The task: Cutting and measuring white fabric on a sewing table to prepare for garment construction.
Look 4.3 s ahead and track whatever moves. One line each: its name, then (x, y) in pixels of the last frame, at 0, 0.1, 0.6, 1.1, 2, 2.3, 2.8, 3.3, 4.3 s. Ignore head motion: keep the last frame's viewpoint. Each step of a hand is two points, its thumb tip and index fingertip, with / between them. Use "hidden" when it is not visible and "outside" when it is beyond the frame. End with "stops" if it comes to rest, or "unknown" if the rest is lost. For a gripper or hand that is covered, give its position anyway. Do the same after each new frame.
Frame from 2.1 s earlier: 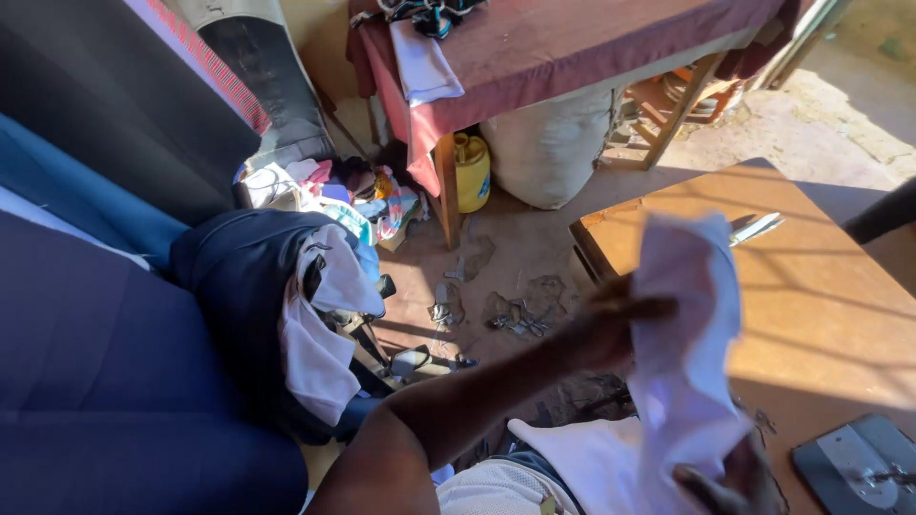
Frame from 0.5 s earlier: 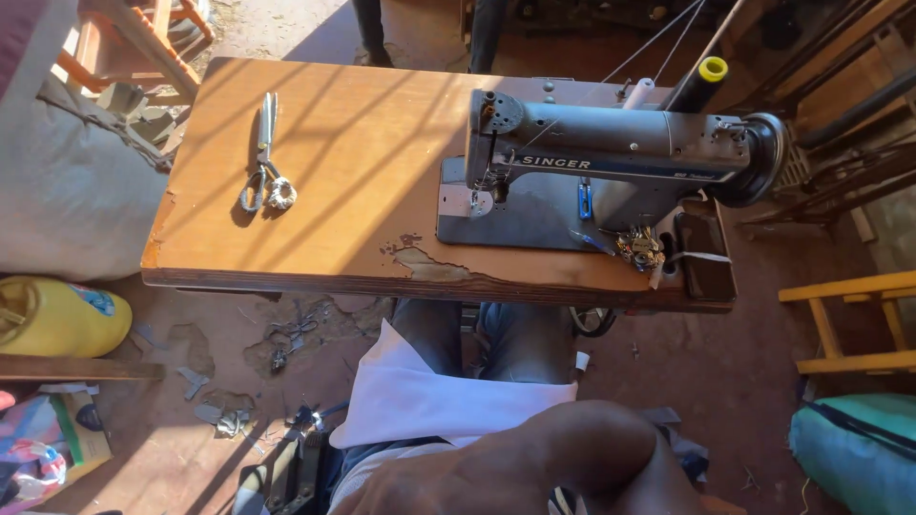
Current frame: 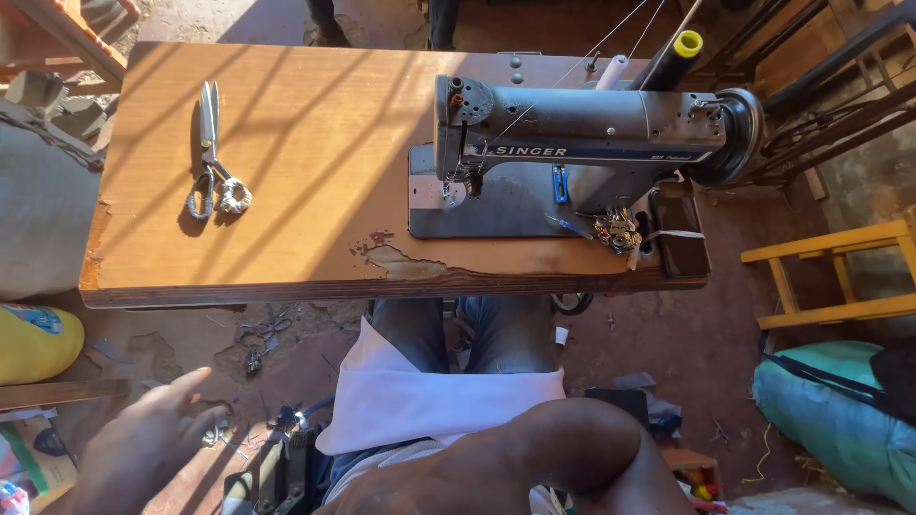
metal tailor's scissors: (210, 157) (210, 157) (210, 157) (210, 157) (131, 181) (131, 187) (125, 184) (127, 183) (114, 186)
left hand: (218, 410)/(205, 373) (252, 399)/(240, 362) (324, 392)/(318, 359) (285, 244)/(264, 211) (180, 230)/(179, 215) (173, 246)/(166, 226) (165, 241)/(159, 222) (165, 241)/(164, 224) (147, 244)/(144, 221)

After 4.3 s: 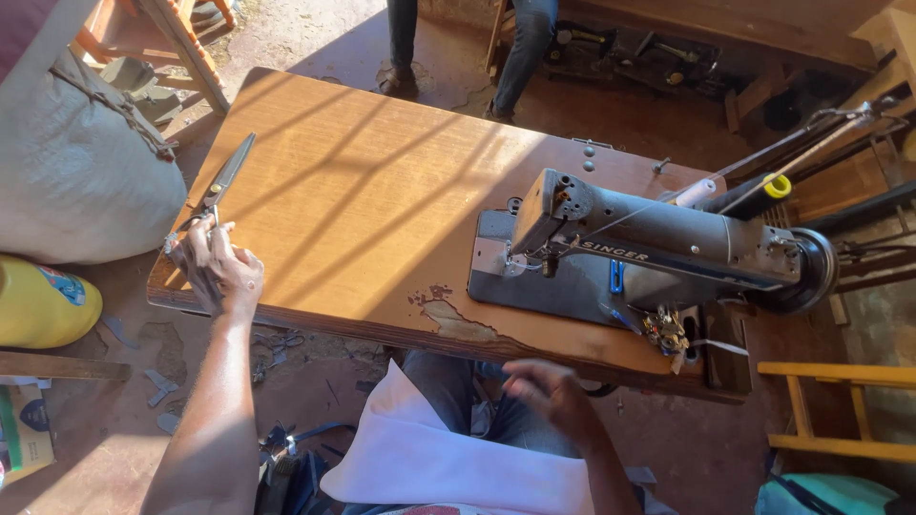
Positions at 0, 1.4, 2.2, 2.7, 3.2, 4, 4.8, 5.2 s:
white fabric garment panel: (444, 458) (474, 433) (450, 391) (643, 455) (771, 369) (450, 304) (415, 284) (427, 324)
left hand: (226, 251)/(230, 229) (398, 387)/(416, 369) (394, 379)/(383, 356) (453, 505)/(459, 479) (510, 476)/(515, 368) (414, 385)/(434, 411) (388, 351)/(397, 366) (403, 370)/(414, 375)
right hand: (514, 387)/(504, 371) (533, 472)/(505, 438) (576, 466)/(574, 444) unknown

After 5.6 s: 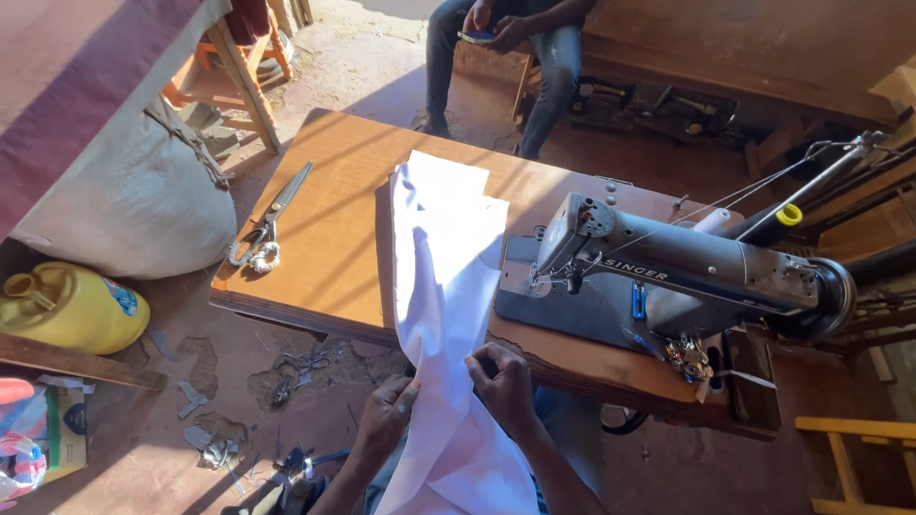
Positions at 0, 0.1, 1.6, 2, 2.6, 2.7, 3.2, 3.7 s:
white fabric garment panel: (455, 351) (449, 355) (526, 398) (520, 401) (510, 405) (505, 413) (508, 412) (524, 421)
white fabric garment panel: hidden hidden (397, 296) (395, 284) (373, 263) stops
left hand: (413, 379)/(426, 389) (392, 374)/(408, 385) (331, 332)/(345, 329) (320, 242)/(326, 247) (426, 296)/(417, 309) (453, 329)/(439, 348) (479, 339)/(469, 342) (501, 423)/(492, 421)
right hand: (467, 358)/(473, 367) (452, 359)/(456, 366) (657, 439)/(640, 393) unknown

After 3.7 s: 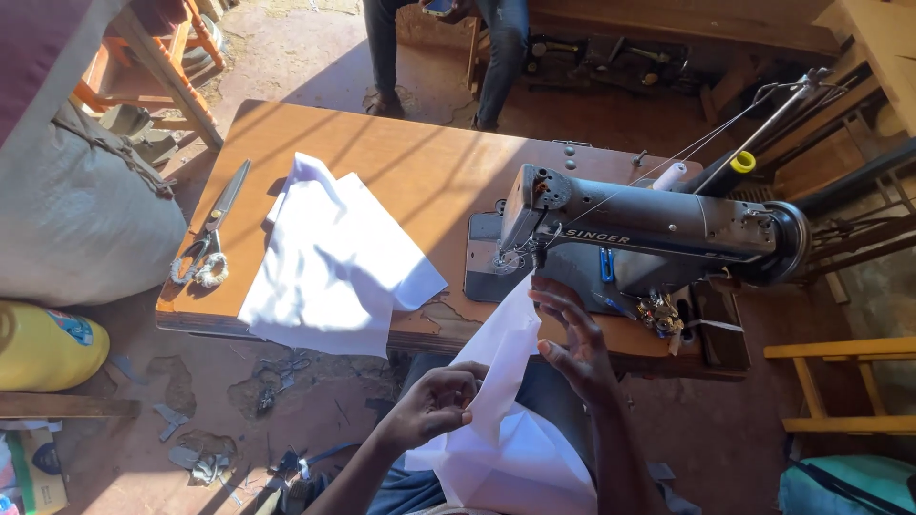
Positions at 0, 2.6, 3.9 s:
white fabric garment panel: (501, 408) (660, 330) (468, 280)
left hand: (475, 417)/(468, 414) (487, 468)/(472, 477) (278, 311)/(272, 311)
right hand: (538, 341)/(529, 301) (769, 175)/(771, 168) (310, 304)/(294, 297)

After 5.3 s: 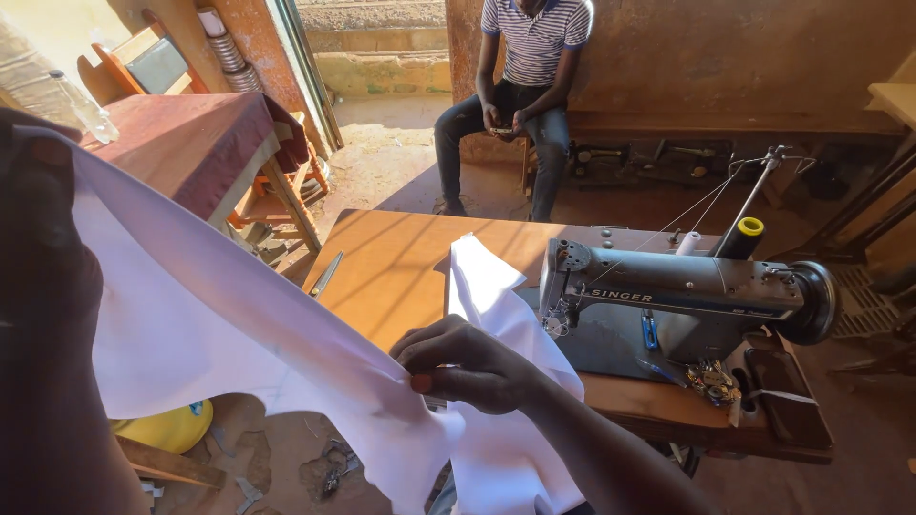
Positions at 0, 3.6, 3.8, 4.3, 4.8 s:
white fabric garment panel: (265, 336) (409, 340) stops
left hand: (44, 155)/(82, 162) (489, 396)/(489, 397) (492, 390)/(494, 390) (482, 387)/(488, 388) (464, 378)/(466, 382)
right hand: (414, 380)/(421, 395) (493, 463)/(494, 482) (499, 456)/(495, 468) (508, 447)/(502, 458) (505, 446)/(500, 455)

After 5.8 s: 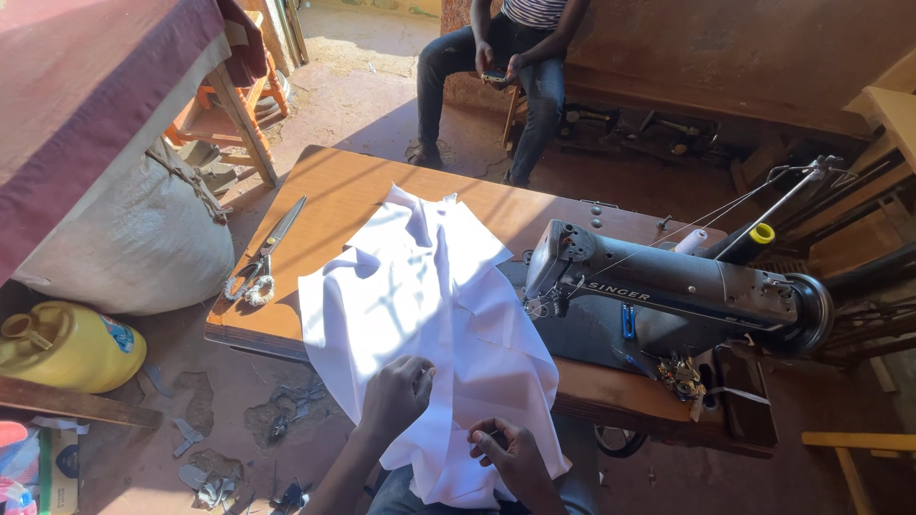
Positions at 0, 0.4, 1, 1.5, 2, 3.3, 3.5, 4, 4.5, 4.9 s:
white fabric garment panel: (501, 343) (494, 341) (493, 331) (499, 337) (494, 335) (491, 330) (495, 334) (493, 333) (480, 347) (481, 366)
left hand: (427, 372)/(428, 376) (418, 324)/(422, 323) (430, 308)/(418, 291) (434, 310)/(420, 318) (401, 304)/(401, 315) (441, 300)/(439, 286) (434, 276)/(439, 266) (430, 265)/(443, 250) (444, 323)/(446, 299) (458, 340)/(456, 333)
right hand: (477, 430)/(469, 437) (462, 395)/(462, 382) (454, 337)/(457, 315) (430, 337)/(435, 311) (420, 336)/(444, 306) (444, 329)/(450, 330) (444, 327)/(447, 326) (435, 327)/(446, 303) (437, 404)/(452, 361) (505, 355)/(526, 346)

